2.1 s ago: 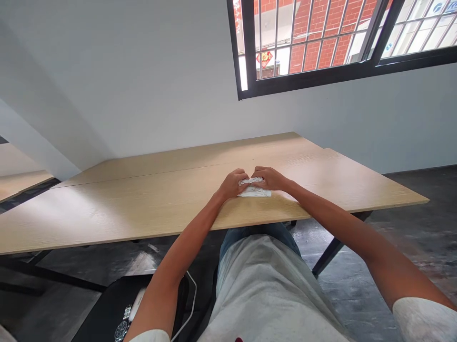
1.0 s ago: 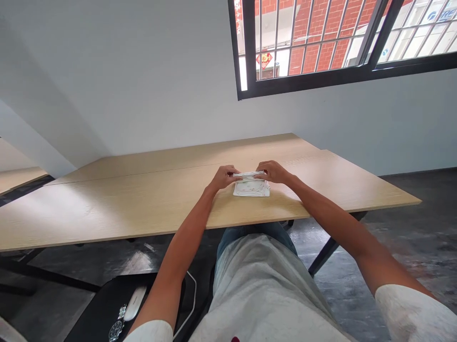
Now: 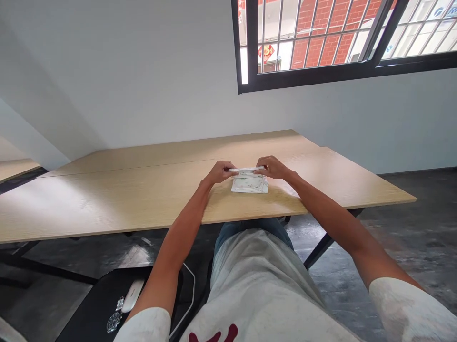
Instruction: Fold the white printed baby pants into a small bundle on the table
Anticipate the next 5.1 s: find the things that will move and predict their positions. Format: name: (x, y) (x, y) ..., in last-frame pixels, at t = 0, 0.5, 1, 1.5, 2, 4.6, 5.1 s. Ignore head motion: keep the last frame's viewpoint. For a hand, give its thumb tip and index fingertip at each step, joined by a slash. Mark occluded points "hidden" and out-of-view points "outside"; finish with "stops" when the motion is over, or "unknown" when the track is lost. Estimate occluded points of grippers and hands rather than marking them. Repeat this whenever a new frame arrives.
white printed baby pants: (249, 181) (250, 185) (251, 186) (251, 184) (249, 184) (251, 123) (251, 175)
left hand: (239, 174)/(238, 174) (247, 182)/(245, 179) (248, 188)/(247, 182) (245, 192)/(247, 181) (244, 190)/(242, 182) (164, 58)/(196, 87) (229, 161)/(234, 157)
right hand: (253, 173)/(258, 174) (250, 178)/(254, 179) (259, 183)/(251, 181) (259, 182)/(251, 180) (255, 189)/(251, 182) (282, 42)/(266, 35) (256, 162)/(254, 156)

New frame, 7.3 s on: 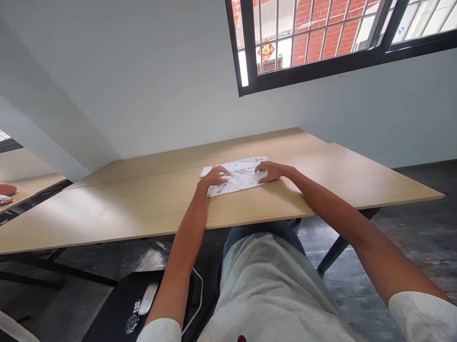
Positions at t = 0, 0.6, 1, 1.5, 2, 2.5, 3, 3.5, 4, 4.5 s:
left hand: (229, 181)/(230, 178) (240, 187)/(248, 181) (221, 189)/(228, 172) (220, 183)/(220, 185) (215, 174)/(215, 178) (217, 181)/(214, 172) (213, 185)/(213, 173) (213, 187)/(213, 173) (253, 182)/(252, 174) (242, 178)/(236, 171)

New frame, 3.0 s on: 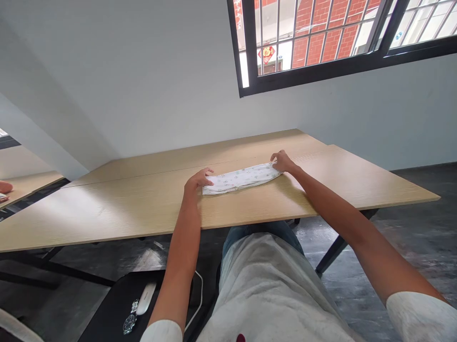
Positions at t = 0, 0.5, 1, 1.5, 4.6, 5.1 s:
left hand: (213, 185)/(213, 173) (213, 187)/(213, 173) (252, 182)/(252, 174) (242, 178)/(236, 171) unknown
right hand: (275, 167)/(271, 162) (276, 167)/(272, 162) (247, 176)/(247, 173) (252, 177)/(258, 166) unknown

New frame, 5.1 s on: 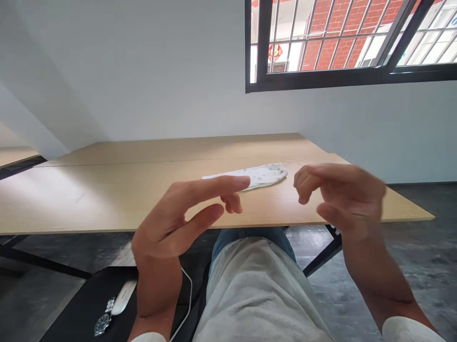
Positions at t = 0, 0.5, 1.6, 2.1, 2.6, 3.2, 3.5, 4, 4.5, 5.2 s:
white printed baby pants: (251, 177) (251, 177) (250, 190) (249, 185) (253, 190) (254, 206) (253, 206) (253, 208) (254, 207) (252, 190)
left hand: (225, 211)/(240, 180) (229, 201)/(239, 196) (248, 191)/(250, 183) (247, 188)/(246, 179) (253, 191)/(247, 177) (243, 202)/(247, 188) (242, 201)/(244, 188) (242, 205)/(241, 192) (241, 201)/(237, 195) (237, 176)/(233, 175)
right hand: (316, 208)/(314, 170) (280, 196)/(269, 185) (259, 182)/(256, 176) (250, 185)/(247, 178) (260, 183)/(255, 178) (259, 197)/(251, 186) (258, 196)/(251, 187) (255, 199)/(248, 189) (253, 195)/(253, 191) (257, 168)/(259, 170)

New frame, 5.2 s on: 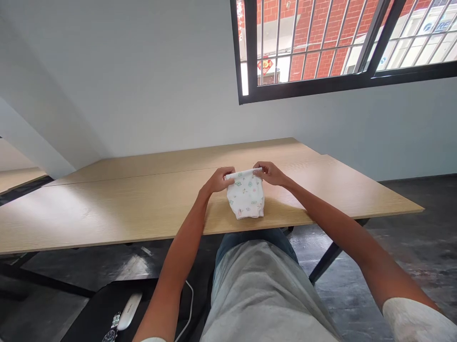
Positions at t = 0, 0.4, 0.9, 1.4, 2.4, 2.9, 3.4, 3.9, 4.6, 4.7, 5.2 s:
white printed baby pants: (246, 193) (241, 180) (239, 176) (241, 178) (253, 172) (246, 178) (245, 173) (247, 173) (247, 171) (247, 169) (246, 187)
left hand: (235, 182)/(231, 181) (238, 168)/(233, 171) (234, 163)/(230, 165) (235, 164)/(231, 166) (235, 162)/(239, 167) (240, 167)/(237, 173) (241, 169)/(239, 164) (239, 167)/(239, 169) (242, 168)/(240, 169) (243, 170)/(242, 168) (246, 190)/(243, 181)
right hand: (253, 173)/(255, 175) (252, 173)/(257, 164) (247, 170)/(254, 169) (249, 170)/(248, 169) (262, 155)/(259, 161) (254, 165)/(255, 171) (253, 167)/(250, 167) (254, 166)/(251, 169) (253, 167)/(250, 166) (254, 165)/(252, 163) (252, 186)/(251, 178)

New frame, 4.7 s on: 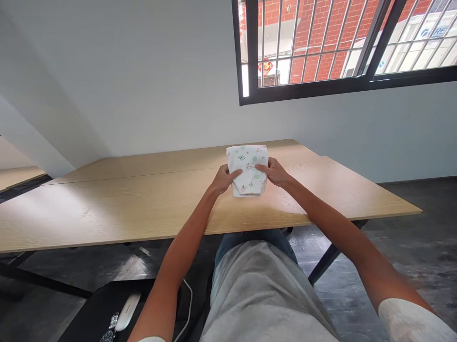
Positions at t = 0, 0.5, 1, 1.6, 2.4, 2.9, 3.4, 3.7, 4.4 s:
white printed baby pants: (248, 170) (246, 187) (245, 189) (243, 187) (240, 177) (247, 183) (243, 160) (245, 170) (243, 170)
left hand: (243, 170)/(242, 168) (246, 190)/(243, 182) (242, 191)/(243, 185) (239, 186)/(232, 170) (233, 164)/(223, 157) (239, 182)/(240, 174) (234, 167)/(238, 164) (232, 170)/(239, 167) (236, 172)/(241, 164)
right hand: (255, 166)/(252, 164) (252, 186)/(251, 178) (253, 186)/(254, 181) (253, 186)/(255, 179) (248, 180)/(245, 178) (253, 180)/(250, 178) (254, 169)/(250, 164) (262, 165)/(253, 167) (255, 165)/(250, 170)

